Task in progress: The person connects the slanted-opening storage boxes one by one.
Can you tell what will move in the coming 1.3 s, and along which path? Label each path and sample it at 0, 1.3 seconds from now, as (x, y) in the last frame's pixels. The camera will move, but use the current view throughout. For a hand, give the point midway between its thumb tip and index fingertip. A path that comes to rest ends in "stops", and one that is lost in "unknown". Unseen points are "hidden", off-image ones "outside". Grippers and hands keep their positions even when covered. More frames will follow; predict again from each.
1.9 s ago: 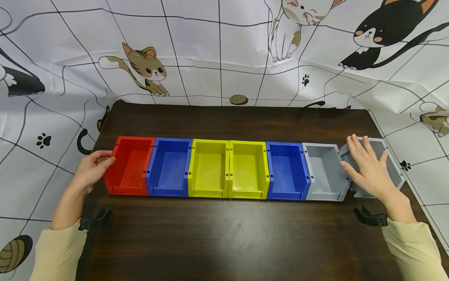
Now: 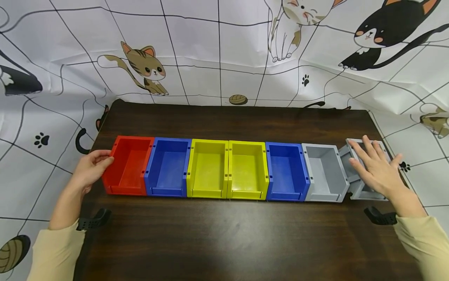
right hand: (347, 150) (337, 155)

